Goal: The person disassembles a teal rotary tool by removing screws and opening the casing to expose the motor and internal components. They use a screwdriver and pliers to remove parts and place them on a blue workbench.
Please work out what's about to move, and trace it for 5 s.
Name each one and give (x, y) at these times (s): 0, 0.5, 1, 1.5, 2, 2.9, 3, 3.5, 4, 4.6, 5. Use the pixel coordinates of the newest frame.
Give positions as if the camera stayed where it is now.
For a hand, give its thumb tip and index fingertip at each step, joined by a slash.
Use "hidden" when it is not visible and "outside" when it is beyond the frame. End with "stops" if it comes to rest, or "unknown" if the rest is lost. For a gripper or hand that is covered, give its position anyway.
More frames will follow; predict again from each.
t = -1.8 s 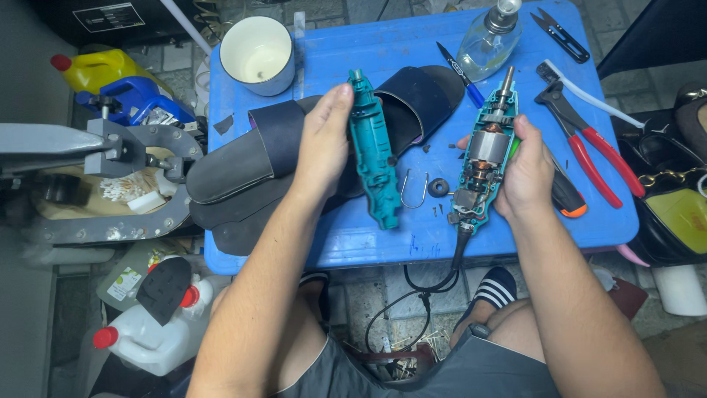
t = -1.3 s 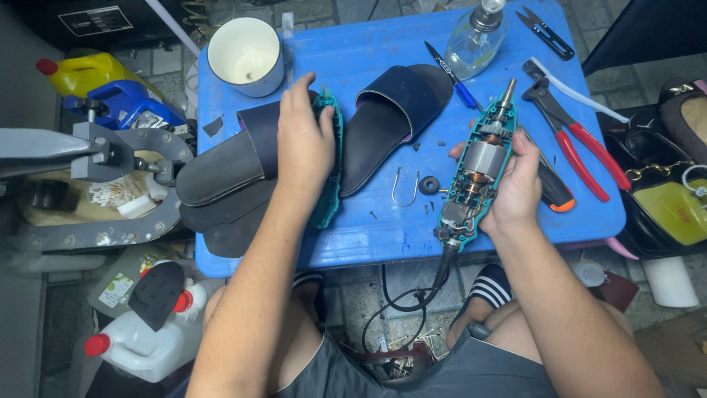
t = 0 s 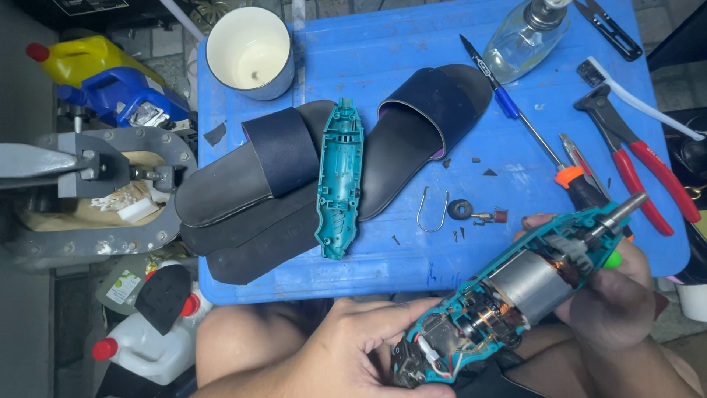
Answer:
teal rotary tool body with motor: (510, 294) (506, 275) (499, 271) (526, 296) (487, 271) (474, 261) (473, 257) (455, 225) (447, 208) (522, 283) (527, 320)
small green screwdriver: (611, 260) (589, 266) (578, 267) (606, 308) (550, 271) (526, 257) (526, 254) (548, 223) (510, 200) (515, 206) (515, 206)
left hand: (441, 394)/(449, 303) (432, 371)/(453, 293) (428, 348)/(441, 266) (437, 387)/(458, 284) (436, 319)/(451, 290) (441, 318)/(447, 281) (444, 315)/(446, 267) (425, 277)/(415, 220) (437, 282)/(421, 225) (435, 365)/(444, 271) (405, 366)/(422, 302)
right hand: (605, 274)/(540, 224) (575, 281)/(539, 218) (564, 278)/(534, 205) (563, 310)/(546, 217) (523, 267)/(500, 207) (504, 248)/(481, 200) (502, 241)/(485, 203) (514, 221)/(517, 208) (501, 233)/(500, 207) (558, 296)/(514, 227) (560, 353)/(523, 266)

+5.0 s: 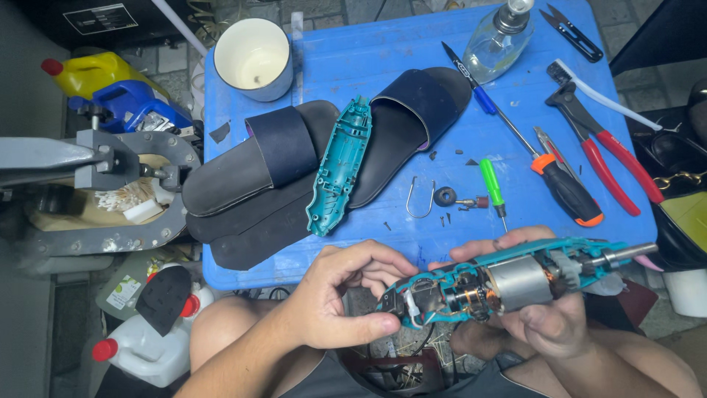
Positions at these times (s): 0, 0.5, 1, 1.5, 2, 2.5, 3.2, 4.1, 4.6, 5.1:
teal rotary tool body with motor: (503, 283) (501, 301) (445, 230) (431, 210) (422, 208) (461, 222) (452, 214) (457, 223) (456, 223) (466, 229)
left hand: (394, 325)/(409, 272) (385, 342)/(407, 287) (432, 275)/(410, 227) (420, 252)/(394, 212) (428, 243)/(390, 203) (427, 268)/(408, 223) (434, 266)/(414, 217) (434, 275)/(417, 220) (440, 281)/(421, 213) (441, 290)/(426, 224)
right hand: (533, 311)/(501, 240) (537, 328)/(498, 253) (474, 229)/(462, 211) (523, 262)/(526, 243) (575, 309)/(588, 288) (521, 313)/(517, 285) (469, 215)/(464, 188) (442, 256)/(456, 200) (442, 259)/(465, 193) (450, 258)/(463, 213)

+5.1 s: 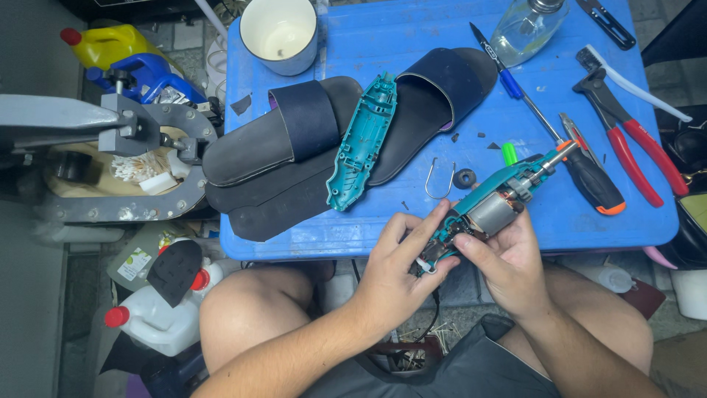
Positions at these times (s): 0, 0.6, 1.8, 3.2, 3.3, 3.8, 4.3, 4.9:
teal rotary tool body with motor: (484, 210) (486, 213) (474, 210) (476, 212) (476, 213) (477, 215) (493, 221) (494, 220)
left hand: (456, 269)/(445, 202) (454, 270)/(449, 206) (455, 270)/(441, 196) (453, 273)/(438, 220) (453, 273)/(438, 220) (456, 277)/(430, 220) (442, 271)/(434, 233) (453, 280)/(428, 227)
right hand: (465, 239)/(481, 196) (467, 240)/(481, 200) (490, 246)/(481, 192) (484, 249)/(473, 194) (484, 250)/(473, 194) (485, 252)/(473, 196) (479, 258)/(470, 193) (478, 248)/(475, 204)

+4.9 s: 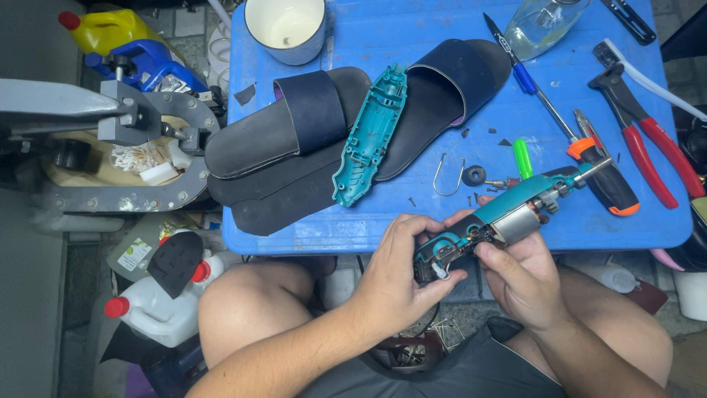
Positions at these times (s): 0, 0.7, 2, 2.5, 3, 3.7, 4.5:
teal rotary tool body with motor: (503, 219) (530, 223) (558, 242) (562, 244) (561, 243) (579, 248) (572, 246)
left hand: (459, 279)/(435, 225) (440, 275)/(431, 252) (439, 198)/(454, 169) (450, 157)/(456, 141) (434, 160)/(437, 151) (434, 159)/(439, 148) (480, 144)/(477, 136)
right hand: (485, 247)/(483, 202) (509, 258)/(504, 202) (553, 263)/(541, 220) (558, 266)/(545, 220) (552, 267)/(541, 222) (574, 271)/(557, 223) (566, 268)/(549, 223)

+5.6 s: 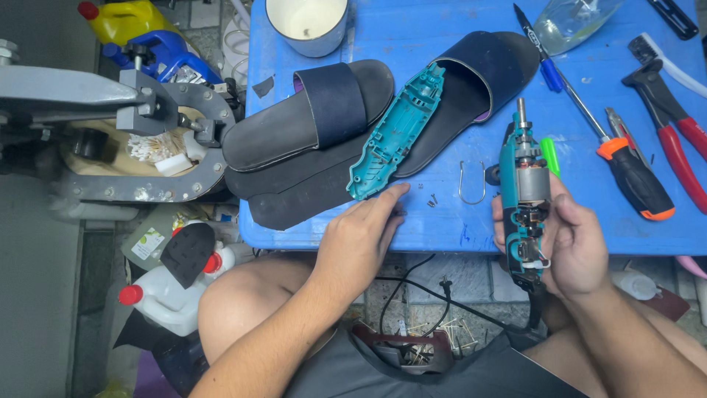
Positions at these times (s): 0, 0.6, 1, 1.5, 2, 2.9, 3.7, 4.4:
teal rotary tool body with motor: (526, 199) (568, 202) (572, 217) (561, 213) (545, 215) (546, 210) (572, 227) (577, 229)
left hand: (401, 221)/(403, 186) (399, 216)/(403, 187) (390, 217)/(398, 196) (407, 208)/(426, 181) (403, 208)/(410, 188) (413, 208)/(414, 182) (415, 211)/(412, 201) (414, 209)/(414, 197)
right hand: (564, 196)/(512, 173) (612, 208)/(555, 183) (622, 221)/(552, 195) (590, 242)/(562, 173) (544, 256)/(588, 177) (563, 257)/(577, 178) (600, 252)/(558, 196) (594, 257)/(559, 206)

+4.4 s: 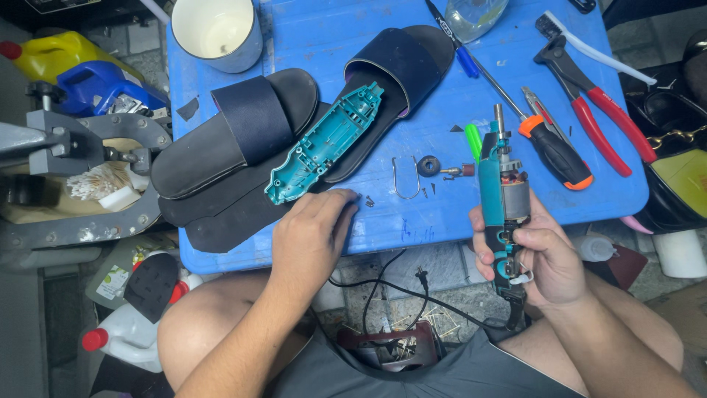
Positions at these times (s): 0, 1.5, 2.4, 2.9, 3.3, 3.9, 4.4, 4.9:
teal rotary tool body with motor: (507, 207) (488, 213) (489, 212) (489, 222) (476, 222) (475, 220) (471, 219) (466, 219)
left hand: (353, 209)/(351, 198) (349, 217)/(360, 187) (364, 218)/(355, 210) (376, 231)/(379, 218) (427, 260)/(434, 247) (428, 241)/(438, 232) (426, 239)/(435, 233) (428, 241)/(429, 229)
right hand: (523, 231)/(490, 186) (502, 245)/(491, 165) (509, 242)/(496, 163) (530, 247)/(476, 200) (495, 254)/(487, 174) (473, 265)/(509, 181) (467, 267)/(506, 184) (464, 266)/(503, 186)

